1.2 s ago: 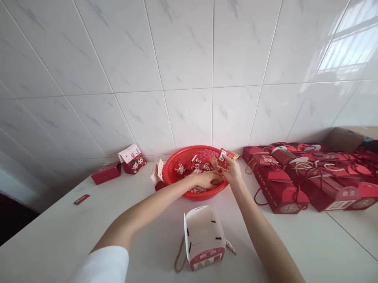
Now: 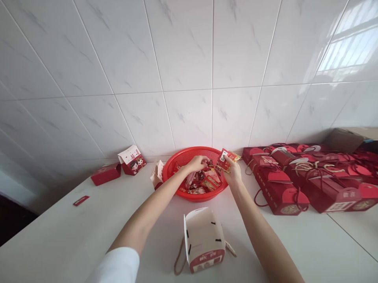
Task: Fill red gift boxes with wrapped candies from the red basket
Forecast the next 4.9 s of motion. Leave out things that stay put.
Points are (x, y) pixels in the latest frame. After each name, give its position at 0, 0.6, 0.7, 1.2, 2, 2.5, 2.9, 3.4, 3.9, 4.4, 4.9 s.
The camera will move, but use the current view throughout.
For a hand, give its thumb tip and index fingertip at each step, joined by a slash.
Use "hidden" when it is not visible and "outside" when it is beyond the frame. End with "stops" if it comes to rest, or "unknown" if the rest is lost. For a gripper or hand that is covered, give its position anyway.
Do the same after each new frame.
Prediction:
small pink and red candy box: (211, 180) (211, 180) (211, 180) (193, 174) (196, 176) (196, 176) (196, 176) (200, 178) (212, 182) stops
small red wrapped candy: hidden hidden hidden hidden (212, 166) (209, 155) (207, 158) hidden hidden hidden hidden
long pinkish-red candy packet: hidden hidden hidden hidden hidden hidden hidden hidden (199, 178) (196, 165) (196, 166)
left hand: (207, 165)/(209, 162) (212, 181)/(214, 179) (211, 174)/(214, 174) (194, 164)/(199, 162) (212, 174)/(211, 173) (211, 159)/(210, 155) (217, 165)/(213, 162) (189, 180)/(194, 179) (196, 172)/(197, 172) (190, 168)/(195, 162) (197, 188)/(195, 184)
right hand: (223, 154)/(226, 155) (223, 155)/(226, 155) (223, 155)/(227, 155) (222, 155)/(225, 155) (221, 155)/(224, 155) (220, 155)/(223, 155) (213, 158)/(214, 156) stops

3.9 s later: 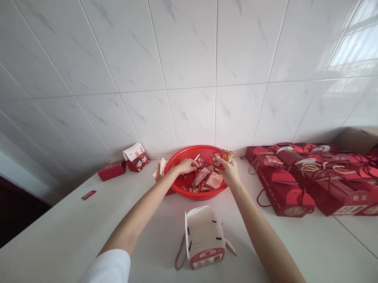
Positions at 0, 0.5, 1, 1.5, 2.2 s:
long pinkish-red candy packet: (201, 176) (198, 164) stops
left hand: (198, 170)/(199, 170) (193, 166)/(198, 161) (199, 186)/(197, 183) (195, 194)/(199, 184) (195, 181)/(204, 179)

